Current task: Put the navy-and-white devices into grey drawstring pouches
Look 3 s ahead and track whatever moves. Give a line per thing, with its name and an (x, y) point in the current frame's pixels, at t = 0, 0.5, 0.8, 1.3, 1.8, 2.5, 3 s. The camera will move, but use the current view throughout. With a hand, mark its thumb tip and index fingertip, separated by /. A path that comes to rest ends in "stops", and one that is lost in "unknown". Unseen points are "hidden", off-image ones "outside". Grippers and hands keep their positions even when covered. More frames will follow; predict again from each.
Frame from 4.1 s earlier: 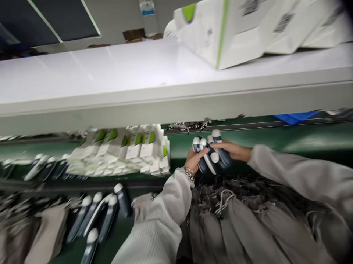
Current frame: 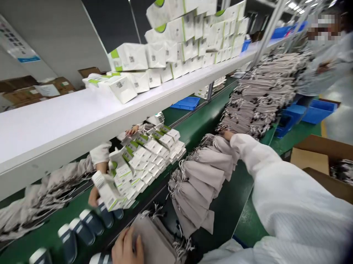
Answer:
grey drawstring pouch: (225, 145) outside outside outside outside hidden hidden
navy-and-white device: outside outside outside (107, 221) (139, 251) hidden hidden
grey drawstring pouch: (152, 241) (152, 241) (152, 241) outside outside (247, 157) (222, 148)
left hand: (135, 236)/(133, 227) (135, 243)/(138, 243) (145, 253)/(147, 243) (135, 258)/(141, 254) outside (134, 237)/(133, 231) (132, 238)/(134, 233)
right hand: (219, 129)/(218, 131) (143, 237)/(139, 245) outside/(97, 260) (91, 231)/(93, 216) (124, 257)/(118, 251) (236, 116)/(233, 121) unknown

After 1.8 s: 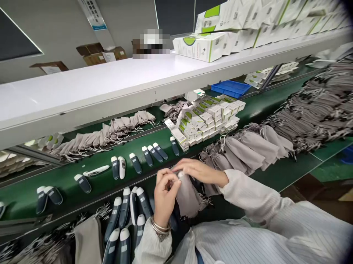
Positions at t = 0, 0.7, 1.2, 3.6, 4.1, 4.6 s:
grey drawstring pouch: (188, 197) (324, 129) (274, 131) hidden hidden hidden
grey drawstring pouch: hidden (194, 180) (194, 180) (336, 107) (266, 133) hidden
left hand: (179, 180)/(178, 183) (177, 170)/(173, 168) (172, 173)/(172, 171) unknown
right hand: (182, 170)/(175, 168) (324, 92)/(314, 98) unknown

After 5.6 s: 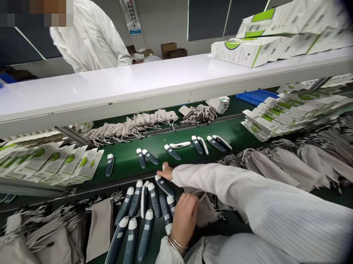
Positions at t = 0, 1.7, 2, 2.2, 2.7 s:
grey drawstring pouch: (203, 208) outside (293, 146) hidden hidden
pair of navy-and-white devices: (219, 143) (219, 143) (219, 143) (219, 143) (252, 118)
right hand: (157, 174)/(161, 166) outside (277, 128)/(274, 125) (247, 133)/(246, 124) (241, 131)/(241, 128)

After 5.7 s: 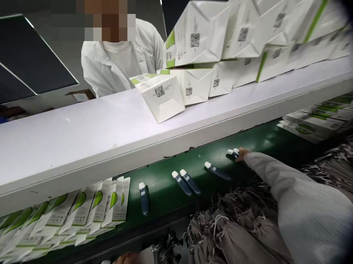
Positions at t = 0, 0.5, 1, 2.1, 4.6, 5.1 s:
bunch of navy-and-white devices: (237, 155) (223, 161) (208, 168) outside hidden hidden
bunch of navy-and-white devices: (186, 183) (186, 183) (194, 173) outside hidden hidden

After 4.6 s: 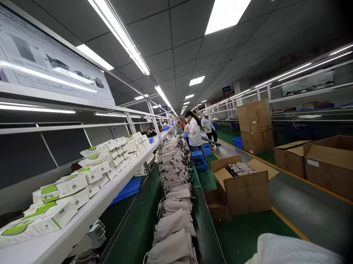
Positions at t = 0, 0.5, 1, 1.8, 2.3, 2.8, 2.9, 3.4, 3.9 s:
grey drawstring pouch: hidden hidden outside outside outside (180, 191) (177, 193) hidden hidden

